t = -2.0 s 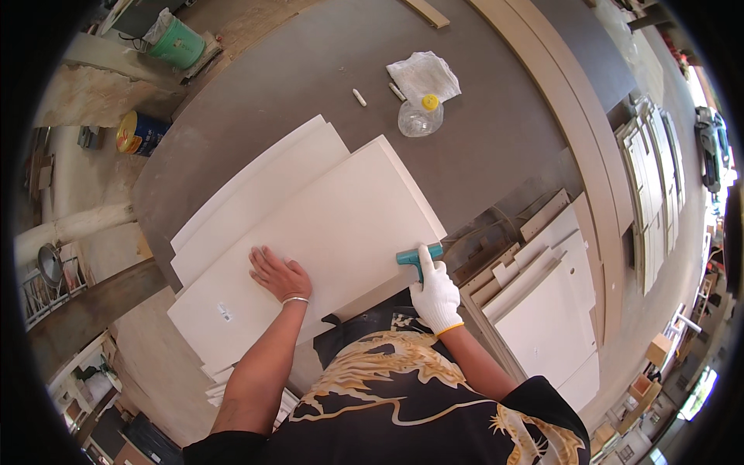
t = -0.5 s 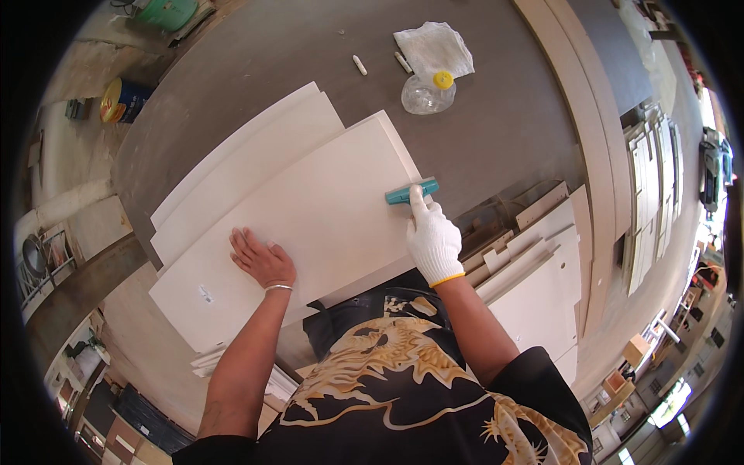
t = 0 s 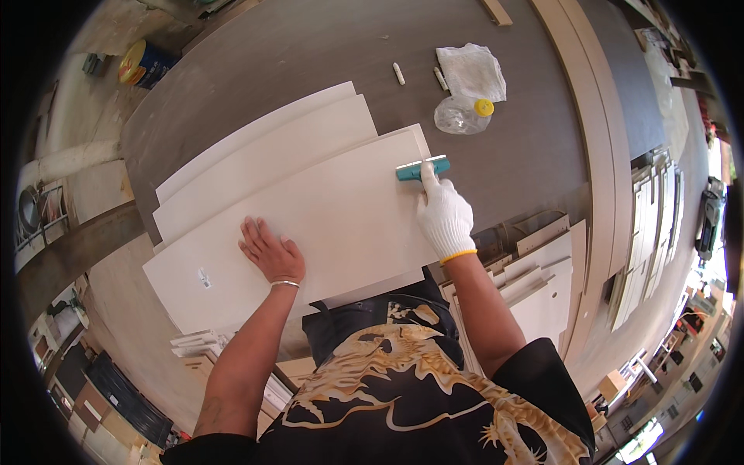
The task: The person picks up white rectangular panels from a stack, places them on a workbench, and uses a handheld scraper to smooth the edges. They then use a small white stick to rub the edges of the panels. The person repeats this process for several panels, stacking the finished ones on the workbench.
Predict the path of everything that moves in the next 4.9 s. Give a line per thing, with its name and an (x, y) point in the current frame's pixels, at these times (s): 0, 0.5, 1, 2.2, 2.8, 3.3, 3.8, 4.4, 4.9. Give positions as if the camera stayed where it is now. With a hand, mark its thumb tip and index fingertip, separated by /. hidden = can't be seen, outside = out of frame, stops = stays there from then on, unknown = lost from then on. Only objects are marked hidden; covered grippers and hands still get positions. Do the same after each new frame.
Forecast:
teal handheld scraper: (423, 171) (409, 133) (413, 141) (439, 244) (433, 223) (424, 175) (425, 177) (406, 129) (422, 150)
right hand: (424, 197)/(431, 165) (413, 155)/(415, 125) (414, 163)/(418, 136) (436, 269)/(446, 244) (437, 249)/(439, 226) (434, 209)/(432, 181) (436, 202)/(432, 176) (422, 151)/(413, 129) (448, 162)/(428, 143)

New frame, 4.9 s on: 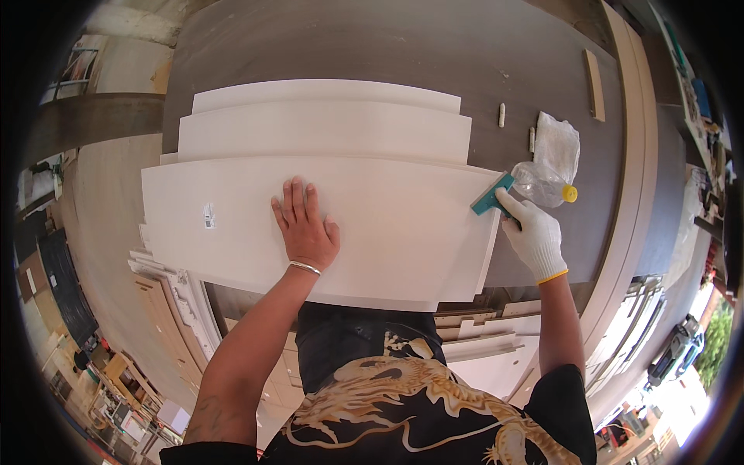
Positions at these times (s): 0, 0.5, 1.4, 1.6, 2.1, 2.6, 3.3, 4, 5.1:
teal handheld scraper: (493, 196) (425, 172) (228, 160) (215, 159) (180, 161) (160, 164) (163, 154) (166, 217) (162, 299)
left hand: (328, 218)/(310, 184) (341, 218)/(325, 186) (371, 256)/(382, 230) (307, 238)/(296, 206) (279, 243)/(270, 212) (282, 242)/(272, 210) (283, 238)/(275, 206) (285, 235)/(276, 202) (268, 234)/(265, 202)
right hand: (510, 219)/(502, 193) (450, 191)/(433, 167) (243, 160)/(231, 152) (226, 158)/(216, 151) (186, 159)/(181, 153) (163, 157)/(159, 157) (164, 134)/(159, 154) (163, 198)/(164, 215) (169, 296)/(158, 293)

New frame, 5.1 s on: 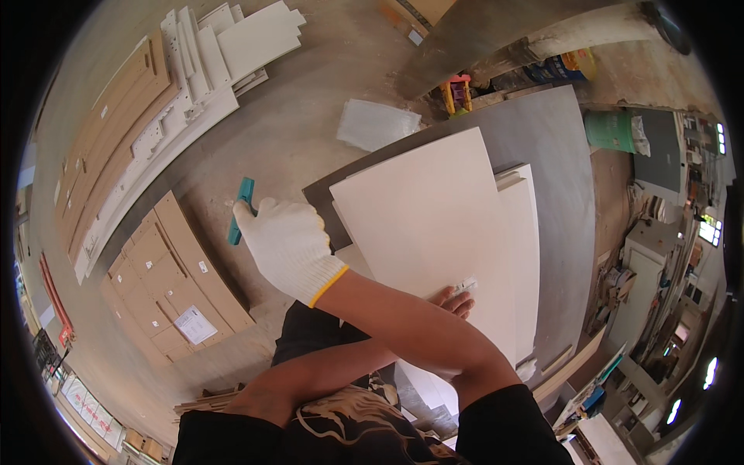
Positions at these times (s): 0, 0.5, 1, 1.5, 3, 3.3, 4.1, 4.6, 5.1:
teal handheld scraper: (242, 210) (477, 159) (461, 151) (385, 177) (374, 187) (383, 181) (318, 219) (298, 264) (406, 283)
left hand: (462, 334)/(476, 311) (440, 316)/(459, 291) (443, 318)/(462, 293) (447, 317)/(465, 293) (451, 318)/(468, 292) (452, 315)/(469, 290) (456, 314)/(463, 294) (436, 312)/(457, 289) (382, 236)/(389, 201)
right hand: (265, 228)/(242, 193) (501, 180)/(487, 156) (493, 163)/(468, 147) (418, 185)/(389, 175) (412, 196)/(380, 180) (419, 195)/(387, 176) (353, 237)/(323, 221) (328, 288)/(302, 255) (412, 305)/(417, 264)

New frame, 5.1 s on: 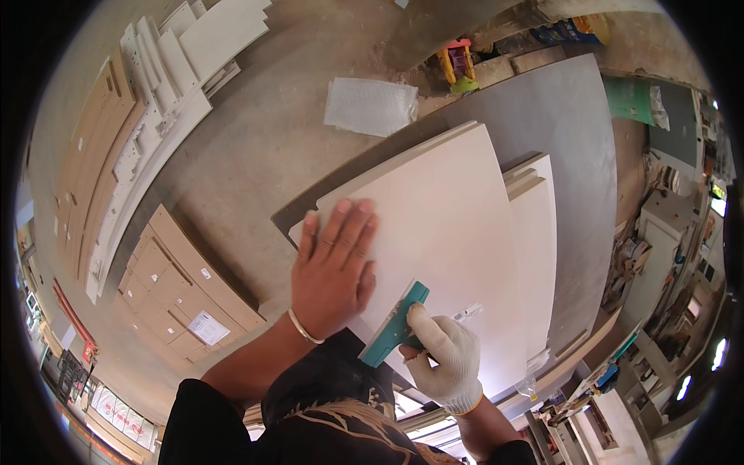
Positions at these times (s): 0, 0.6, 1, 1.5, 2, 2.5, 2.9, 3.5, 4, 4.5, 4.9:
teal handheld scraper: (395, 327) (420, 359) (421, 357) (354, 304) (255, 217) (329, 361) (402, 368) (409, 357) (442, 390) (463, 413) (462, 422)
left hand: (366, 268)/(372, 225) (329, 323)/(347, 300) (410, 397)/(421, 390) (425, 387)/(439, 371) (411, 386)/(425, 373) (288, 383)/(291, 374) (338, 353)/(382, 347) (348, 318)/(392, 317) (414, 360)/(434, 356) (449, 388)/(462, 385) (452, 405)/(462, 404)
right hand: (404, 346)/(406, 309) (427, 377)/(428, 361) (425, 371)/(427, 354) (375, 311)/(372, 280) (298, 245)/(298, 184) (322, 370)/(330, 363) (351, 316)/(350, 301) (369, 293)/(371, 288) (421, 344)/(423, 343) (456, 380)/(457, 381) (457, 397)/(459, 393)

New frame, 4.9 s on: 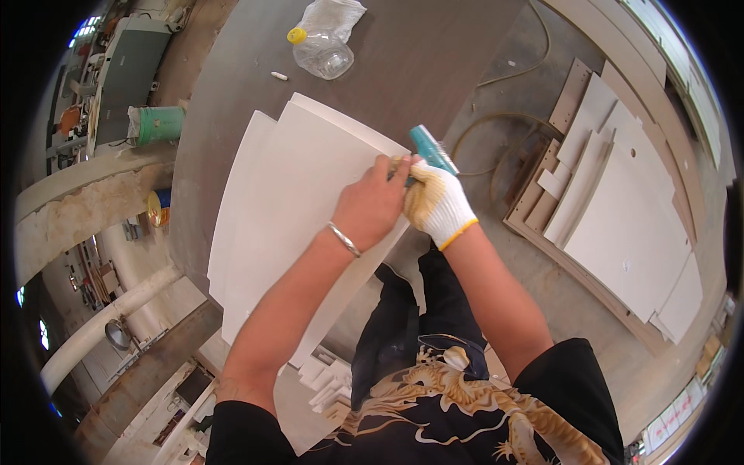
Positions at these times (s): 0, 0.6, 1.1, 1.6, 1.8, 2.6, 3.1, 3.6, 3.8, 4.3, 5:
teal handheld scraper: (431, 153) (473, 237) (485, 220) (475, 216) (475, 248) (432, 82) (391, 54) (380, 58) stops
left hand: (400, 199)/(408, 161) (412, 201)/(389, 162) (377, 275)/(356, 244) (373, 308)/(352, 283) (353, 328)/(332, 308) (353, 320)/(328, 306) (353, 319)/(325, 311) (350, 323)/(332, 312) (337, 300)/(325, 291) (283, 305)/(274, 289) (332, 239)/(337, 216)
right hand: (413, 161)/(411, 155) (470, 233)/(466, 238) (479, 227)/(479, 230) (473, 219)/(464, 222) (476, 247)/(468, 250) (433, 106)/(447, 95) (402, 65)/(409, 51) (323, 121)/(323, 125) (303, 176)/(307, 180) (291, 284)/(286, 285) (354, 215)/(339, 208)

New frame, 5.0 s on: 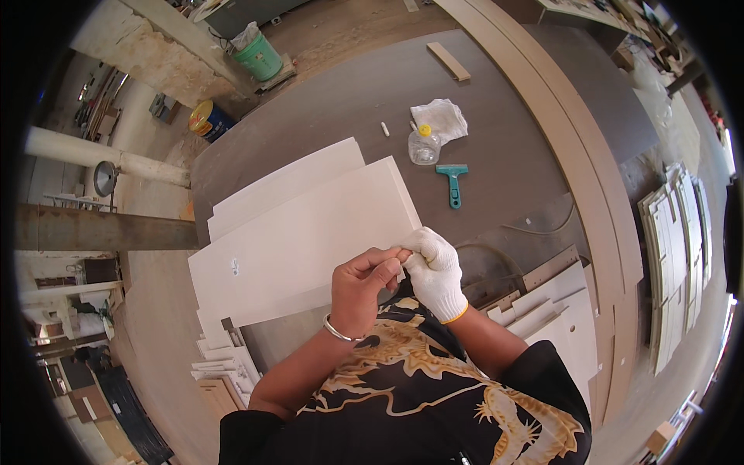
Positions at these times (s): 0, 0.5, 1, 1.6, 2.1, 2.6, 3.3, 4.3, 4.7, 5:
small white stick: (385, 129) (385, 129) (385, 129) (385, 129) (385, 129) (385, 129) (382, 142) (329, 287) stops
left hand: (393, 262)/(401, 254) (429, 256)/(436, 248) (452, 247)/(455, 245) (450, 288)/(456, 275) (388, 276)/(388, 273) (328, 281)/(321, 270) (336, 308)/(335, 303) (253, 248)/(243, 232) stops
right hand: (403, 258)/(401, 250) (431, 252)/(429, 248) (451, 255)/(448, 250) (491, 254)/(492, 239) (452, 217)/(446, 209) (404, 190)/(398, 176) (375, 128)/(377, 127) (340, 288)/(327, 282) stops

